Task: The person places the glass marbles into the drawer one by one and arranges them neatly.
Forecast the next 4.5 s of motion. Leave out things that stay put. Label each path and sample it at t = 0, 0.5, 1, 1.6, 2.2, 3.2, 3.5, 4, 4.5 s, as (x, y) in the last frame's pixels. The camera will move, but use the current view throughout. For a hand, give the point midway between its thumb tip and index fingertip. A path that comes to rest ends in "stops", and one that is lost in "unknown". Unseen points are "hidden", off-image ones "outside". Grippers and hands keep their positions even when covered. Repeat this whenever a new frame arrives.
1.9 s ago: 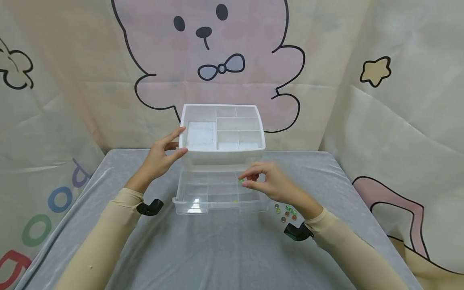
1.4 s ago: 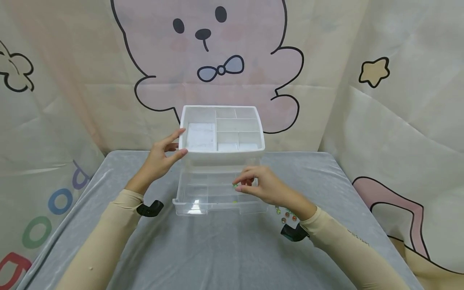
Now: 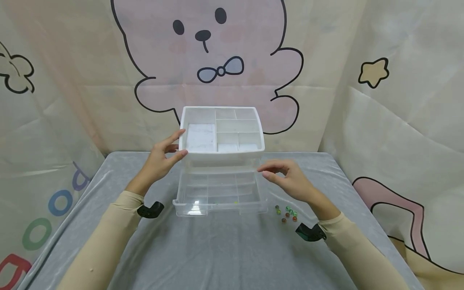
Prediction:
right hand: (264, 174) (274, 174) (281, 177) (287, 188) (294, 198) (301, 213) stops

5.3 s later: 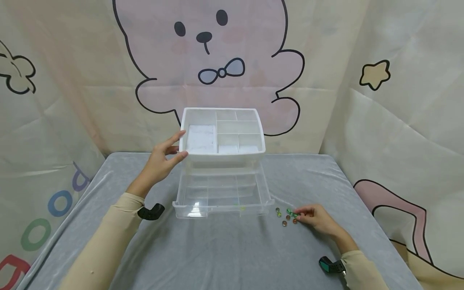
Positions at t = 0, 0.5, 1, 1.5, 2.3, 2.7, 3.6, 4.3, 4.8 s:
green glass marble: (297, 214) (301, 209) (297, 201) (291, 195) (284, 186) (279, 182) (261, 180) (254, 180) (250, 180)
right hand: (300, 218) (304, 210) (301, 203) (296, 197) (289, 188) (284, 184) (266, 183) (258, 182) (254, 182)

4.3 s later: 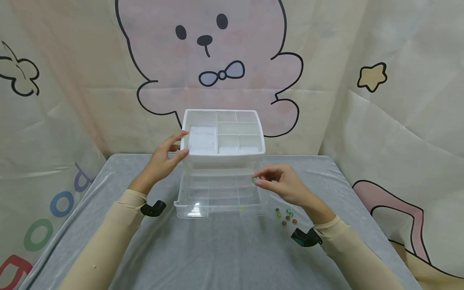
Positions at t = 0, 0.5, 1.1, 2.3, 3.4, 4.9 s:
green glass marble: (254, 180) (250, 180) (244, 182) (195, 210) stops
right hand: (258, 182) (254, 182) (247, 184) (238, 191) (276, 179) (292, 200)

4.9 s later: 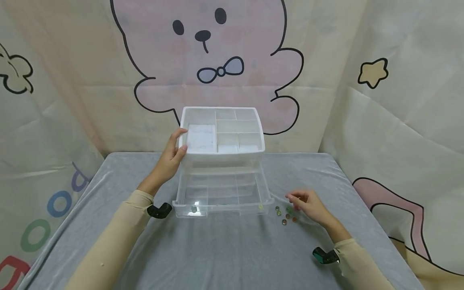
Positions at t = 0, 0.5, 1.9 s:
right hand: (292, 199) (292, 205) (291, 211)

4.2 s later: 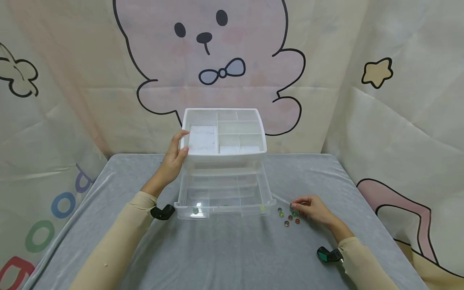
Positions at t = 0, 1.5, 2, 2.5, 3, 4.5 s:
green glass marble: (291, 205) (289, 190) (288, 187) (282, 187) (273, 187) hidden
right hand: (296, 207) (293, 192) (294, 190) (287, 190) (277, 189) (264, 194)

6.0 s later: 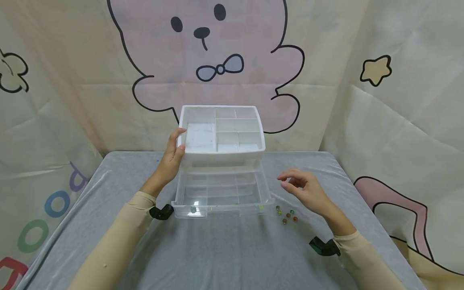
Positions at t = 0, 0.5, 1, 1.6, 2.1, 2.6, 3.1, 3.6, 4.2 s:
right hand: (285, 184) (291, 192) (290, 199) (295, 210) stops

